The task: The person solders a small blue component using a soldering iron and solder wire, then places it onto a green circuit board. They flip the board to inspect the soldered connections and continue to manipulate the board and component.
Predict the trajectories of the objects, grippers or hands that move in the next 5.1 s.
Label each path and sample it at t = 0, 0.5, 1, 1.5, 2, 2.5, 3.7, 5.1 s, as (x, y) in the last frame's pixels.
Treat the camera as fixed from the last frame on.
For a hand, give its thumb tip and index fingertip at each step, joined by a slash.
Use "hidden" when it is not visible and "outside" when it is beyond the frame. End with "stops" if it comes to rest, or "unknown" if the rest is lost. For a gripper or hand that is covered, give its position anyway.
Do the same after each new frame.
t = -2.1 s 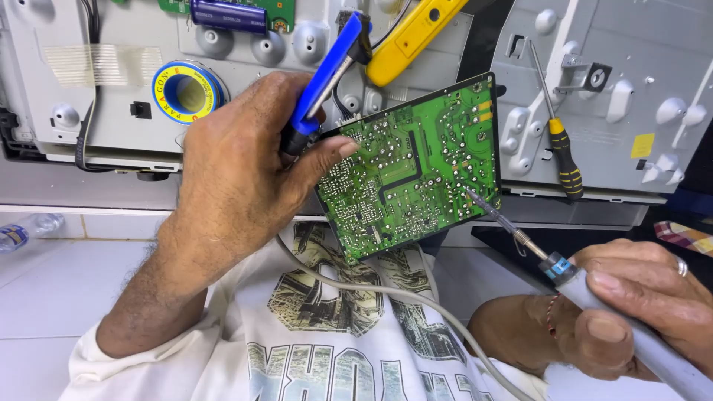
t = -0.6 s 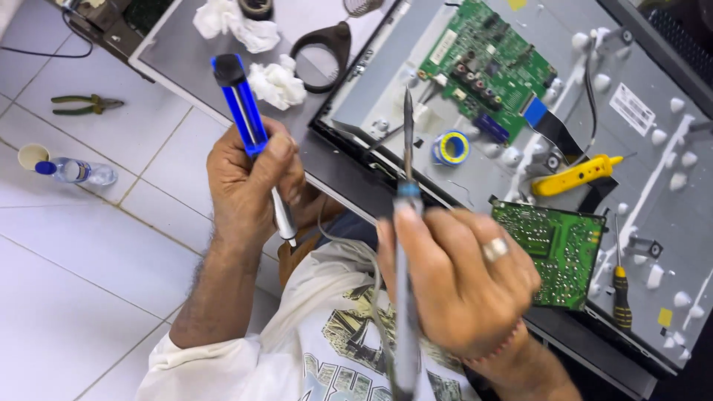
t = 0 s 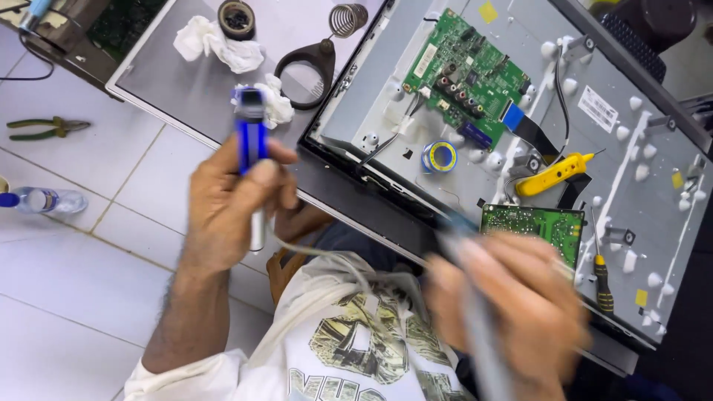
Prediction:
grey-handled soldering iron: (466, 262) (626, 348) (604, 344) (602, 348) (603, 346) (526, 328) (513, 334) (512, 329)
blue and silver desoldering pump: (254, 162) (471, 104) (468, 117) (462, 122) (456, 126) (451, 130) stops
dark blue cylindrical capacitor: (476, 136) (476, 136) (476, 136) (510, 137) (566, 139) (445, 227) (432, 244) (433, 254)
left hand: (273, 167)/(291, 157) (488, 125)/(471, 112) (478, 127)/(488, 92) (483, 136)/(485, 130) (579, 166)/(564, 149) (449, 232)/(438, 222) (431, 232)/(437, 241) (434, 241)/(435, 250)
right hand: (438, 254)/(467, 251) (623, 367)/(636, 363) (602, 356)/(615, 360) (598, 362)/(614, 367) (601, 359)/(615, 363) (525, 341)/(540, 336) (518, 347)/(527, 338) (523, 344)/(529, 334)

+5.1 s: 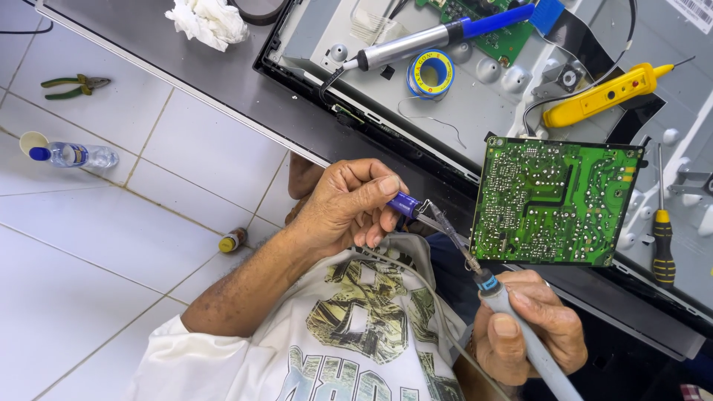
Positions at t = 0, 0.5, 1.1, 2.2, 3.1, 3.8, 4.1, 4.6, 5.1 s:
grey-handled soldering iron: (497, 299) (502, 309) (494, 306) (520, 307) (467, 297) (498, 313) (488, 311) stops
dark blue cylindrical capacitor: (401, 203) (402, 204) (397, 191) (391, 206) (397, 207) (391, 204) (392, 210) (389, 215) (389, 216)
left hand: (396, 184)/(401, 197) (397, 182)/(393, 200) (399, 196)/(395, 183) (409, 216)/(386, 207) (416, 217)/(393, 211) (387, 193)/(387, 197) (393, 203)/(389, 202) (391, 212)/(388, 208) (389, 214)/(387, 207)
right hand: (507, 317)/(519, 306) (512, 328)/(524, 314) (499, 323)/(516, 311) (514, 319)/(540, 319) (460, 312)/(480, 306) (505, 330)/(518, 317) (494, 327)/(510, 318) (497, 332)/(511, 323) (486, 335)/(504, 325)

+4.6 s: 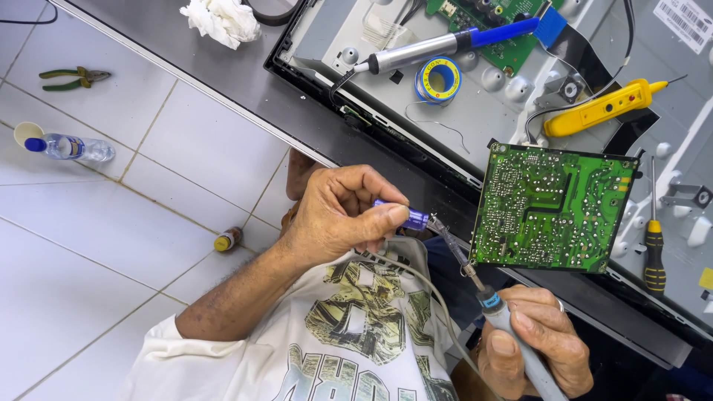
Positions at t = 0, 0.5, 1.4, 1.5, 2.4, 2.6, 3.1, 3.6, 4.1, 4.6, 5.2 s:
grey-handled soldering iron: (498, 315) (494, 317) (486, 305) (480, 304) (511, 309) (504, 307) (525, 326) (503, 312) (504, 319) (522, 316) (511, 311)
dark blue cylindrical capacitor: (403, 216) (402, 217) (407, 213) (408, 214) (398, 201) (401, 204) (404, 203) (396, 214) (395, 210) (397, 220) (401, 223)
left hand: (406, 213)/(402, 209) (403, 215)/(400, 208) (420, 222)/(401, 222) (420, 225)/(402, 222) (393, 206)/(400, 188) (395, 210)/(403, 188) (396, 201)/(409, 191) (390, 192)/(402, 204) (393, 210)/(396, 196) (405, 234)/(400, 214) (417, 240)/(402, 220)
right hand: (506, 333)/(519, 325) (494, 336)/(512, 326) (482, 322)/(504, 315) (476, 322)/(497, 312) (519, 328)/(532, 312) (512, 323)/(524, 311) (536, 346)/(545, 326) (515, 327)/(520, 313) (514, 339)/(528, 322) (525, 336)/(543, 331) (516, 329)/(533, 321)

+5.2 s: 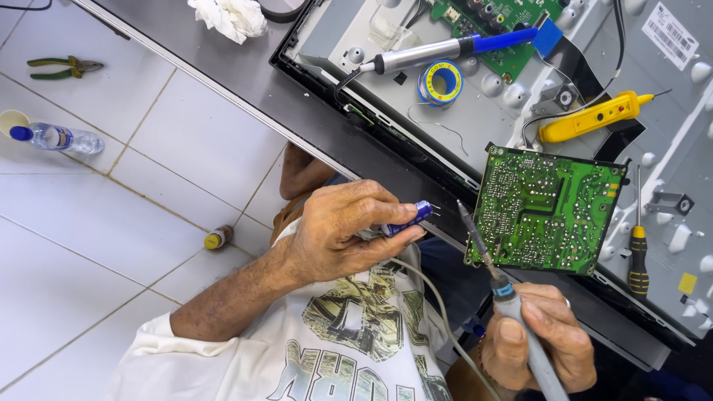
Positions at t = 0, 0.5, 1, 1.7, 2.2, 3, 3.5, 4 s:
grey-handled soldering iron: (509, 306) (515, 307) (501, 307) (517, 309) (412, 223) outside outside outside
dark blue cylindrical capacitor: (408, 217) (404, 219) (403, 217) (386, 201) (283, 133) (196, 119) (161, 65) outside
left hand: (422, 234)/(410, 214) (419, 233)/(404, 215) (422, 230)/(404, 213) (406, 208)/(386, 197) (274, 120)/(279, 123) (186, 75)/(202, 71) unknown
right hand: (515, 324)/(531, 316) (520, 324)/(535, 318) (506, 326)/(522, 318) (518, 326)/(535, 322) (384, 232)/(403, 224) outside unknown

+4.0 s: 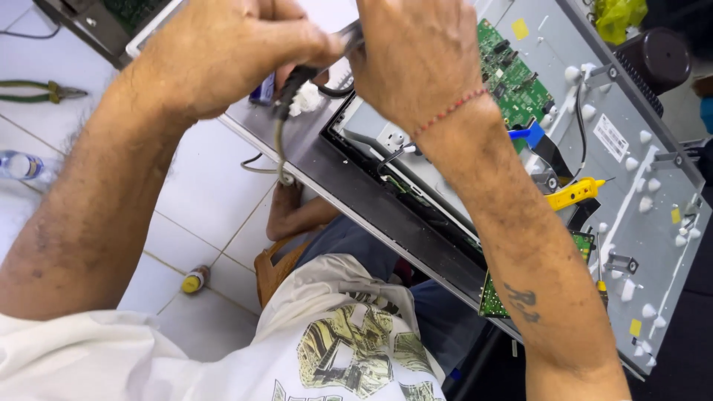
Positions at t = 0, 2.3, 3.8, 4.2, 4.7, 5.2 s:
grey-handled soldering iron: (354, 36) (355, 54) stops
dark blue cylindrical capacitor: (264, 87) hidden (586, 363) (571, 353) (597, 378) (656, 358)
green and yellow circuit board: (535, 278) (535, 278) (537, 266) (555, 279) (627, 311) (563, 190)
left hand: (332, 53)/(301, 84) (314, 196)/(306, 218) (544, 304)/(570, 300) (579, 322)/(596, 318) (629, 366)/(651, 328) (556, 219)/(559, 199)
right hand: (354, 51)/outside (605, 382)/(613, 376) (577, 364)/(598, 365) (562, 354)/(582, 358) (583, 374)/(613, 388) (638, 352)/(684, 366)

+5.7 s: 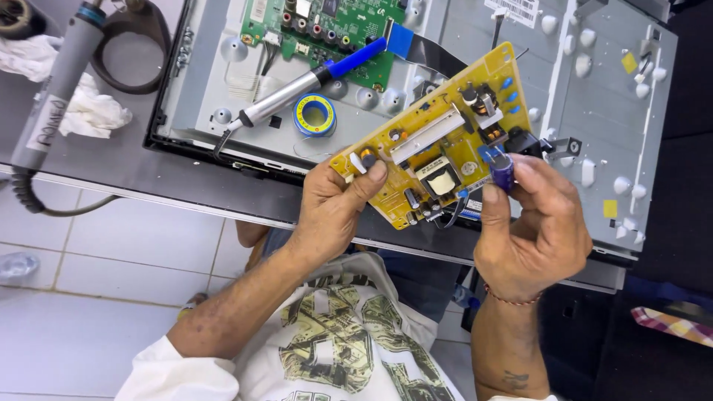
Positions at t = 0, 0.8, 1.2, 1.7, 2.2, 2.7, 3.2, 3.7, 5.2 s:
dark blue cylindrical capacitor: (501, 173) (484, 180) (483, 183) (476, 181) (472, 183) (469, 189) (467, 184) (462, 188) (456, 186)
green and yellow circuit board: (432, 139) (443, 153) (443, 158) (439, 161) (439, 163) (437, 170) (437, 170) (431, 169) (429, 166)
left hand: (381, 169)/(394, 150) (393, 191)/(404, 171) (394, 193)/(405, 173) (392, 196)/(397, 169) (393, 199)/(401, 172) (397, 210)/(401, 176) (393, 205)/(401, 176) (386, 204)/(396, 176) (384, 191)/(396, 175)
right hand: (490, 185)/(516, 173) (482, 189)/(495, 191) (481, 190)/(493, 193) (472, 189)/(483, 192) (475, 188)/(477, 183) (475, 190)/(470, 185) (466, 184)/(474, 182) (478, 184)/(544, 144) (469, 193)/(510, 132)

